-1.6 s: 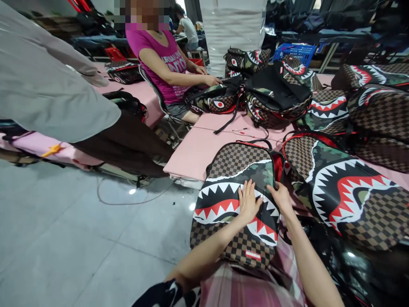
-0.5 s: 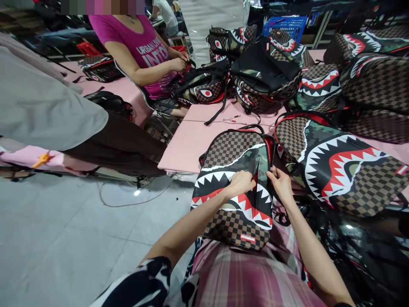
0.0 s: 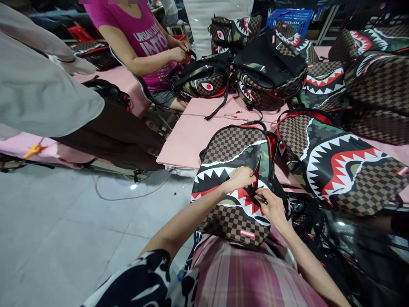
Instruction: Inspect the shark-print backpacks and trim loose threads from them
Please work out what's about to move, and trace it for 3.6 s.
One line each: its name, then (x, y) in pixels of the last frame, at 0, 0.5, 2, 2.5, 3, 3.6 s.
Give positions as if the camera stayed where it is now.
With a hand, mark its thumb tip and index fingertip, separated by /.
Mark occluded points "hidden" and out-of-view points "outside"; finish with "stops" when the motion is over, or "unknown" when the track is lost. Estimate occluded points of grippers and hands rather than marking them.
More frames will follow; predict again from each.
small black thread snips: (261, 200) (293, 193) hidden hidden hidden hidden
right hand: (259, 197)/(256, 197) (281, 189)/(278, 186) unknown

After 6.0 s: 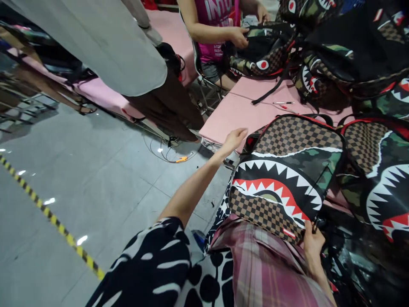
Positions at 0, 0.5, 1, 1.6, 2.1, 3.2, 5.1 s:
checkered shark-print backpack: (286, 175) (289, 178) (304, 181) (293, 185) (292, 194) (283, 190) (309, 179)
small black thread snips: (314, 227) (315, 229) (403, 233) (347, 241) hidden (300, 174) (355, 166)
left hand: (247, 132)/(248, 132) (292, 117)/(293, 121) (252, 197)/(264, 210) (268, 157)/(279, 160) (300, 187)/(286, 187) (274, 168)/(270, 163) (264, 175)/(270, 180)
right hand: (306, 222)/(306, 223) (307, 226)/(305, 232) (380, 218)/(372, 208) (324, 230)/(318, 224) (338, 189)/(328, 180) (299, 171)/(298, 174) (364, 164)/(350, 140)

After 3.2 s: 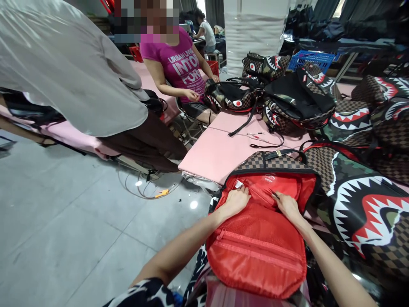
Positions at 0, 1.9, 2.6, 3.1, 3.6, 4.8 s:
checkered shark-print backpack: (262, 217) (277, 205) (262, 207) (261, 208) (275, 220) (272, 207)
small black thread snips: (275, 198) (301, 194) (290, 214) (332, 237) (339, 212) hidden
left hand: (251, 196)/(247, 190) (242, 204)/(249, 209) (255, 182)/(248, 185) (216, 141)/(216, 146) unknown
right hand: (273, 196)/(274, 197) (306, 191)/(293, 172) (298, 209)/(270, 190) (306, 227)/(299, 227) (328, 206)/(323, 206) (272, 267)/(253, 251)

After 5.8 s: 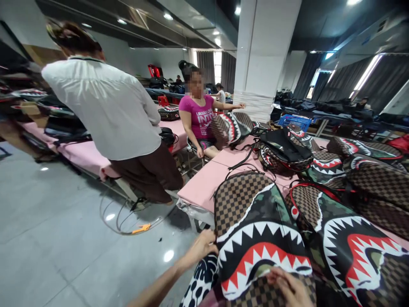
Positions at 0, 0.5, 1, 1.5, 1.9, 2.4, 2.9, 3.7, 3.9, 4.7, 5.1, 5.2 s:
checkered shark-print backpack: (259, 243) (284, 256) (282, 270) (260, 268) (258, 266) (267, 258) (270, 259) (271, 257) (277, 254) (279, 256) (284, 258) (283, 256)
small black thread snips: hidden (318, 250) (301, 245) (268, 273) (282, 295) hidden hidden hidden outside outside outside outside
left hand: (221, 246)/(218, 247) (305, 246)/(299, 245) (285, 235)/(288, 220) (259, 250)/(276, 234) (266, 255)/(273, 246) (244, 306)/outside outside outside outside outside outside outside
right hand: (283, 276)/(274, 269) (320, 235)/(308, 229) (299, 246)/(296, 247) (266, 279)/(270, 284) (272, 289)/(272, 295) outside outside outside outside outside outside outside

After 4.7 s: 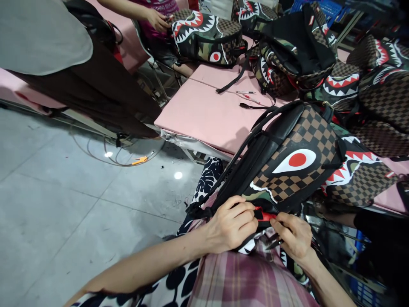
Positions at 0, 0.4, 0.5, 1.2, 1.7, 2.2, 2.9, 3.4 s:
checkered shark-print backpack: (281, 175) (285, 176) (285, 174) (241, 173) (273, 182) (272, 187) (259, 184) (261, 186)
small black thread snips: (276, 243) (305, 250) (307, 249) (308, 227) (309, 213) (291, 191) (263, 155) hidden
left hand: (255, 223)/(256, 225) (257, 226)/(264, 229) (261, 222)/(265, 226) (217, 165)/(221, 153) (222, 152)/(226, 154) (257, 165)/(260, 164) (251, 160)/(249, 164) (254, 159)/(251, 165)
right hand: (279, 222)/(271, 223) (292, 233)/(287, 228) (295, 232)/(292, 227) (249, 207)/(239, 194) (297, 204)/(291, 198) (312, 212)/(306, 203) (267, 156)/(274, 153) (269, 154)/(268, 162)

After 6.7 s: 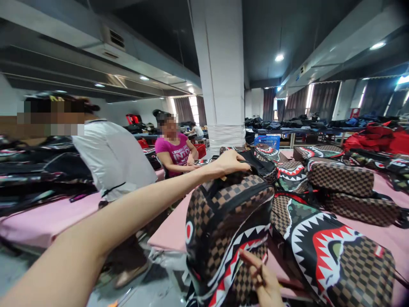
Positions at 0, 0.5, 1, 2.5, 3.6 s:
checkered shark-print backpack: (229, 235) (228, 219) (225, 216) (219, 218) (209, 215)
left hand: (249, 169)/(247, 172) (226, 168)/(232, 162) (209, 179)/(212, 172) (222, 192)/(223, 197) (207, 174)/(216, 173)
right hand: (255, 269)/(243, 255) (260, 215)/(254, 205) (249, 218)/(242, 213) (240, 200)/(235, 196) (230, 209)/(231, 201)

